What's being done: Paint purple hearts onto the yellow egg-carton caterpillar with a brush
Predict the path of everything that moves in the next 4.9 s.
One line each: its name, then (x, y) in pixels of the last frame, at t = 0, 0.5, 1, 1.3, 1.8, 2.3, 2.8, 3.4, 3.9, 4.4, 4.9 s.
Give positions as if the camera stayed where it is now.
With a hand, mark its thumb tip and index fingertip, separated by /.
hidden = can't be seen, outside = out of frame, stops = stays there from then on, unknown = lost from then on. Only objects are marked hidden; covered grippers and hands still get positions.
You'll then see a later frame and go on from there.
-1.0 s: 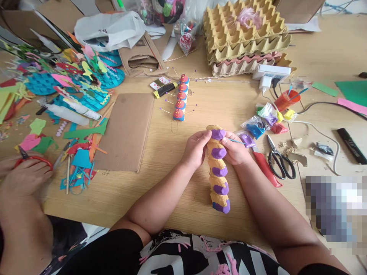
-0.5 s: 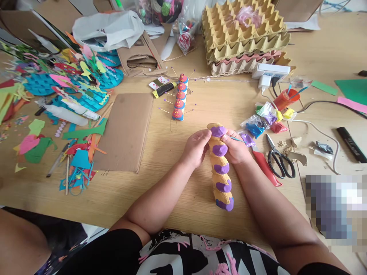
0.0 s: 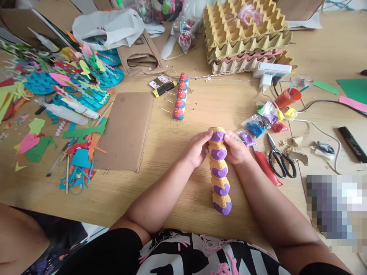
yellow egg-carton caterpillar with purple hearts: (219, 171) (219, 172) (219, 172) (219, 172) (217, 171) (212, 171) (211, 172) (209, 175) (211, 173) (213, 174) (214, 175)
thin blue brush: (237, 141) hidden hidden hidden (227, 135) (235, 136) (235, 134) (236, 133) (236, 133) (236, 129) (236, 129)
left hand: (214, 127)/(216, 135) (214, 128)/(217, 132) (214, 128)/(217, 133) (215, 130)/(219, 134) (210, 122)/(216, 131) (206, 121)/(212, 132) (208, 123)/(212, 134) (211, 126)/(214, 136) (216, 125)/(215, 137) (218, 128)/(217, 139) (220, 131)/(216, 142)
right hand: (224, 134)/(220, 140) (221, 132)/(217, 137) (223, 133)/(219, 140) (223, 133)/(218, 139) (224, 125)/(220, 133) (224, 131)/(227, 135) (226, 131)/(228, 136) (223, 134)/(227, 137) (228, 131)/(231, 135) (229, 127)/(229, 133) (222, 128)/(227, 134)

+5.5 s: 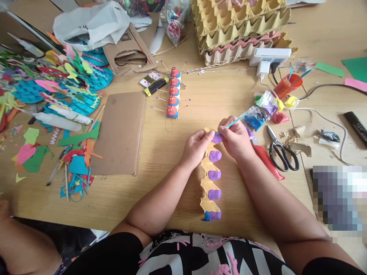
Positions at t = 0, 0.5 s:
right hand: (215, 125)/(226, 129) (224, 122)/(229, 128)

